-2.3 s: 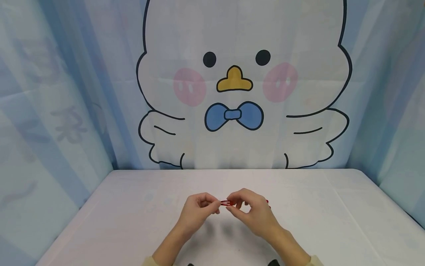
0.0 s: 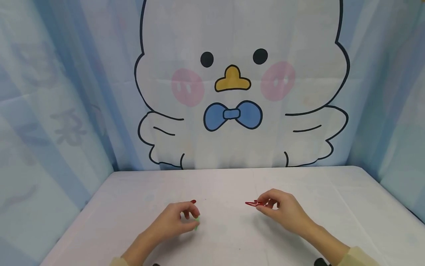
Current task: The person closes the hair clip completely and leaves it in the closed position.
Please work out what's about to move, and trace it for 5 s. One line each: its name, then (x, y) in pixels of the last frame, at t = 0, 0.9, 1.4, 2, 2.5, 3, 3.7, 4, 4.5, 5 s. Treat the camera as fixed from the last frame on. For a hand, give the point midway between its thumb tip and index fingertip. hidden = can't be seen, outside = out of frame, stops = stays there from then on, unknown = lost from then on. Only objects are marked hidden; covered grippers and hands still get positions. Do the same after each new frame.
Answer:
red snap hair clip: (254, 204) (265, 214) (265, 212) (264, 213) (264, 214) (266, 214) (266, 214) (266, 214) hidden hidden
green snap hair clip: (197, 223) (197, 222) (198, 220) (198, 219) (203, 214) (208, 204) (216, 198) (220, 194) (224, 191) (224, 191)
left hand: (200, 219) (198, 224) (198, 222) (197, 215) (202, 209) (206, 201) (212, 194) (215, 191) (218, 188) (219, 188)
right hand: (257, 205) (269, 214) (269, 212) (267, 213) (268, 212) (264, 199) (252, 188) (247, 187) (235, 188) (229, 189)

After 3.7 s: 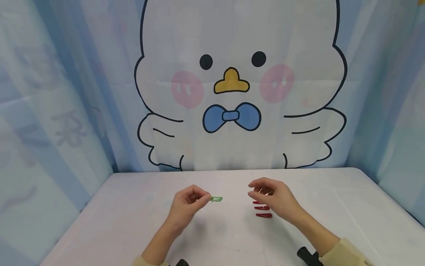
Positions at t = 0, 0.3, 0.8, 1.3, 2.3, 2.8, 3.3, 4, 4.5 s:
green snap hair clip: (215, 199) (219, 196) (223, 193) (222, 192) (224, 193) stops
left hand: (211, 196) (214, 192) (217, 189) (218, 189) (221, 195) stops
right hand: (250, 190) (246, 188) (233, 189) (228, 191) (229, 193) (228, 197) stops

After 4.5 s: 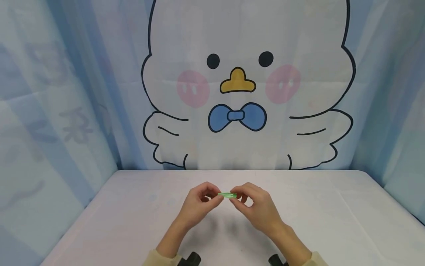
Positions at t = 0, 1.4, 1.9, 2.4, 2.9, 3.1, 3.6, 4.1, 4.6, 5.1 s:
green snap hair clip: (228, 195) (248, 200) (254, 205) (262, 213) (268, 217) (269, 219) (269, 222) stops
yellow snap hair clip: hidden (192, 208) (192, 208) (192, 208) (192, 208) (192, 208) (193, 208) (194, 209) (198, 208) (212, 201)
left hand: (223, 195) (193, 194) (187, 201) (188, 207) (189, 209) (189, 209) (191, 209) (191, 207) (197, 206) (207, 201)
right hand: (233, 196) (253, 203) (258, 208) (266, 214) (271, 218) (272, 220) (272, 223) (273, 223) (271, 213) (260, 202)

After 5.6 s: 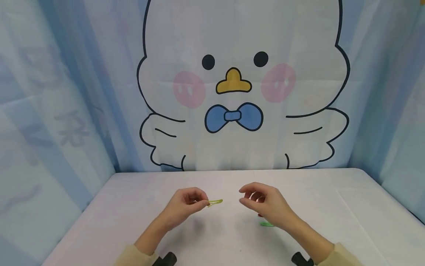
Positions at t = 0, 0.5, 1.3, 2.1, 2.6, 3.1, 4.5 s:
yellow snap hair clip: (214, 202) (221, 197) (226, 192) (228, 190) (227, 192) stops
left hand: (210, 201) (215, 196) (221, 191) stops
right hand: (241, 196) (228, 196) (229, 193) (231, 192) stops

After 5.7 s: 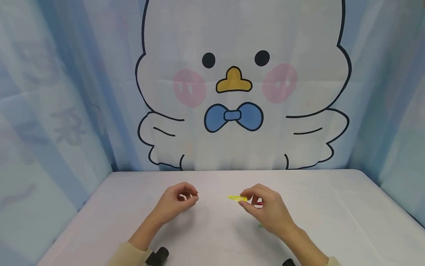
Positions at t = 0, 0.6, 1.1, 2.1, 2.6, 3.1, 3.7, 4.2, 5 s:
yellow snap hair clip: (238, 198) (249, 208) (259, 217) (267, 229) (268, 231) (263, 233) stops
red snap hair clip: hidden (190, 206) (190, 206) (189, 205) (190, 205) (191, 207) (196, 201) (204, 196) (218, 194)
left hand: (199, 196) (188, 198) (187, 203) (189, 207) (188, 208) (188, 208) (193, 199) (201, 194) (214, 192)
right hand: (242, 199) (252, 208) (259, 217) (271, 231) (272, 232) (271, 222) (257, 209) (246, 202) (228, 196)

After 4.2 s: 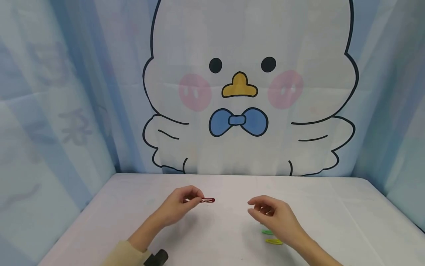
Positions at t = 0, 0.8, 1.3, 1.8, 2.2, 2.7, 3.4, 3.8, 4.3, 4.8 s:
red snap hair clip: (207, 200) (222, 199) (230, 195) (230, 195) (231, 195) (232, 195) (233, 195) (233, 197) (234, 198) (236, 203)
left hand: (204, 198) (218, 196) (225, 193) (226, 194) (227, 196) (228, 195) (228, 196) (228, 196) (229, 197) (232, 203)
right hand: (249, 207) (232, 201) (234, 198) (236, 197) (236, 198) (237, 198) (237, 198) (235, 197) (235, 199) (240, 205)

